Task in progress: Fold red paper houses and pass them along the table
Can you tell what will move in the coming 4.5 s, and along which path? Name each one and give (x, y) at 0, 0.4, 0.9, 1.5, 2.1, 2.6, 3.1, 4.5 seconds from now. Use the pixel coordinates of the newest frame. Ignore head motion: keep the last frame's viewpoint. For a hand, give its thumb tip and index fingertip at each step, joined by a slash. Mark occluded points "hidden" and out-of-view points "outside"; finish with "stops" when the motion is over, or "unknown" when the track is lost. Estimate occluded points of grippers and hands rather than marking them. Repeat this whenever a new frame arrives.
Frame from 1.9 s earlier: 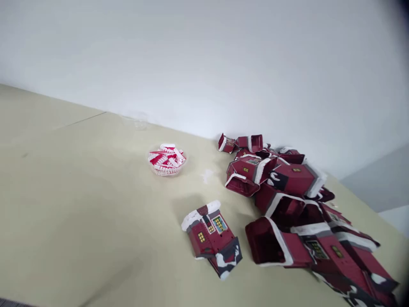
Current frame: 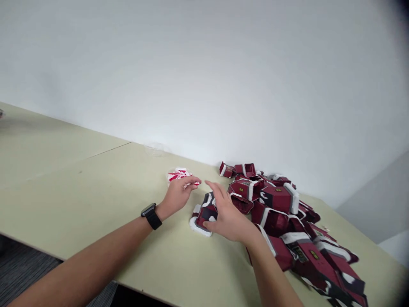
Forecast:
red miniature house: (204, 215) (209, 208) (209, 210) (212, 211) (221, 208) (215, 211) (159, 211) (44, 120)
red miniature house: (243, 188) (243, 188) (243, 188) (243, 188) (243, 188) (243, 188) (243, 188) (220, 173)
red and white striped awning: (196, 183) (205, 193) (209, 198) (208, 198) (214, 198) (209, 205) (144, 206) hidden
left hand: (195, 185)/(201, 183) (205, 192)/(211, 191) (204, 196)/(215, 200) (201, 194)/(213, 200) (212, 200)/(210, 187) (211, 200)/(204, 193) (151, 203)/(141, 189) (226, 168)/(225, 162)
right hand: (205, 222)/(205, 183) (213, 207)/(211, 194) (217, 213)/(210, 195) (216, 207)/(208, 196) (225, 204)/(214, 190) (204, 214)/(207, 195) (190, 226)/(191, 193) (245, 187)/(224, 181)

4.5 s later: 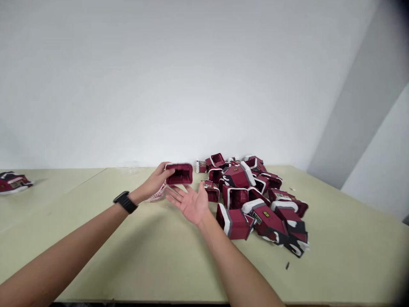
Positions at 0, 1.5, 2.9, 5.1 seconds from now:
red miniature house: (179, 174) (171, 195) (172, 197) (8, 193)
red miniature house: (238, 176) (238, 176) (238, 176) (162, 196)
red and white striped awning: hidden (170, 187) (173, 190) (13, 191)
left hand: (174, 169)/(179, 163) (165, 189)/(167, 187) (165, 189)/(171, 186) (156, 184)/(163, 173)
right hand: (202, 179)/(180, 180) (168, 195)/(165, 191) (171, 191)/(170, 190) (176, 187)/(172, 186)

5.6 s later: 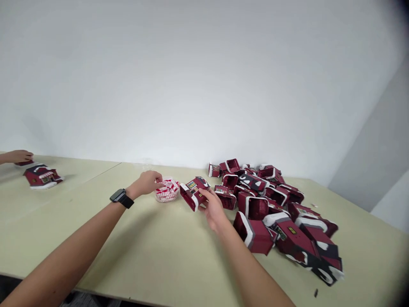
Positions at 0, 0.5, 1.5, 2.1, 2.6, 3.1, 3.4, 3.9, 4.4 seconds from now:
red miniature house: (194, 193) (195, 188) (185, 193) (128, 230) outside stops
red miniature house: (225, 197) (225, 197) (225, 197) (225, 197) (225, 197) (225, 198) (220, 184) (201, 192) (197, 192)
red and white striped awning: (160, 182) (186, 188) (184, 189) (129, 231) outside hidden hidden hidden hidden
left hand: (166, 185)/(161, 185) (192, 186)/(189, 192) (188, 191)/(187, 185) (136, 226)/(133, 210) (71, 197)/(56, 187) (226, 202)/(227, 191) (214, 183)/(222, 178) (166, 183)/(168, 172) (166, 181)/(167, 180)
right hand: (200, 189)/(201, 187) (195, 193)/(204, 181) (189, 197)/(193, 183) (186, 198)/(188, 184) (185, 200)/(185, 190) (186, 207)/(182, 199) (192, 197)/(186, 195) (211, 180)/(201, 183) (201, 184)/(194, 187)

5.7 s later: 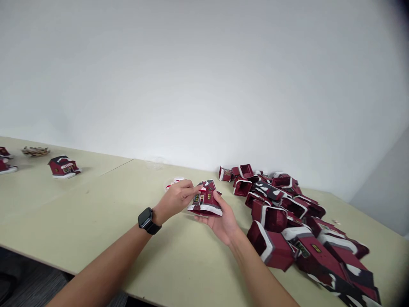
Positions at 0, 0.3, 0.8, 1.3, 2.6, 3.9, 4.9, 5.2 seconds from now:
red miniature house: (206, 199) (206, 200) (207, 199) (206, 202) (39, 171) stops
red miniature house: (242, 171) (242, 171) (242, 171) (242, 171) (242, 171) (239, 161) (223, 189) (219, 192)
red and white striped awning: (201, 188) (201, 189) (201, 189) (201, 191) (31, 182) hidden hidden hidden
left hand: (196, 192)/(204, 191) (196, 192)/(204, 192) (199, 192)/(204, 192) (199, 193)/(203, 195) (48, 199)/(31, 189) (240, 160)/(238, 165) (185, 183)/(186, 183) (184, 183)/(186, 185)
right hand: (213, 191)/(202, 193) (213, 191)/(201, 192) (212, 191)/(200, 193) (213, 191)/(200, 194) (192, 205)/(189, 203) (211, 193)/(209, 192) (221, 186)/(219, 184) (216, 189)/(217, 187)

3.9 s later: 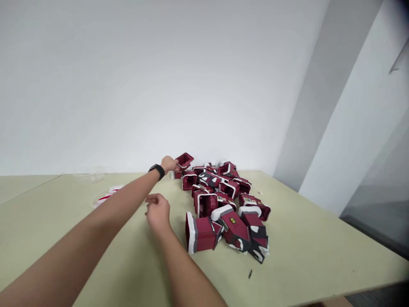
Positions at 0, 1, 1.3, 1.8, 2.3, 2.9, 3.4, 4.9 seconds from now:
red miniature house: (183, 160) (148, 194) (142, 198) (127, 203) (111, 211) (115, 208) (106, 209) hidden
red and white striped awning: hidden hidden (122, 195) (124, 207) (130, 206) (130, 208) (135, 207) hidden
left hand: (183, 160)/(181, 164) (122, 195)/(125, 195) (121, 195)/(125, 197) (121, 200)/(127, 206) (129, 204)/(129, 201) (128, 203)/(133, 202) (130, 205)/(135, 205) unknown
right hand: (147, 200)/(146, 199) (150, 191)/(156, 188) (146, 195)/(155, 192) (140, 201)/(158, 194) (131, 211)/(150, 198) (134, 213)/(154, 196) (133, 214)/(152, 196) (119, 217)/(129, 202)

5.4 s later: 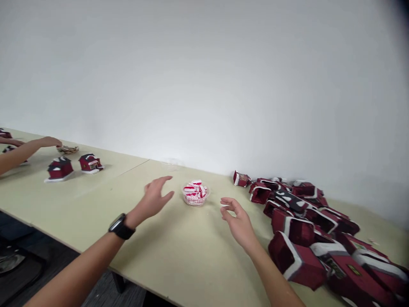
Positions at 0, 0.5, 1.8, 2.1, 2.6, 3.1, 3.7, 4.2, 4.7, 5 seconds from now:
red miniature house: (297, 261) (297, 261) (250, 186) (222, 188) (227, 197) (221, 194) (225, 194) (224, 194) (226, 195) (227, 197)
red and white striped awning: hidden (191, 182) hidden (242, 204) (242, 201) (242, 197) (239, 199) (237, 194) (240, 192) (241, 191)
left hand: (171, 190)/(170, 179) (194, 182)/(193, 188) (251, 184)/(253, 188) (219, 184)/(227, 191) (223, 187)/(230, 199) (221, 189)/(228, 195) (223, 191)/(230, 194) (222, 190)/(229, 195) (224, 191)/(232, 196) (224, 192)/(233, 197)

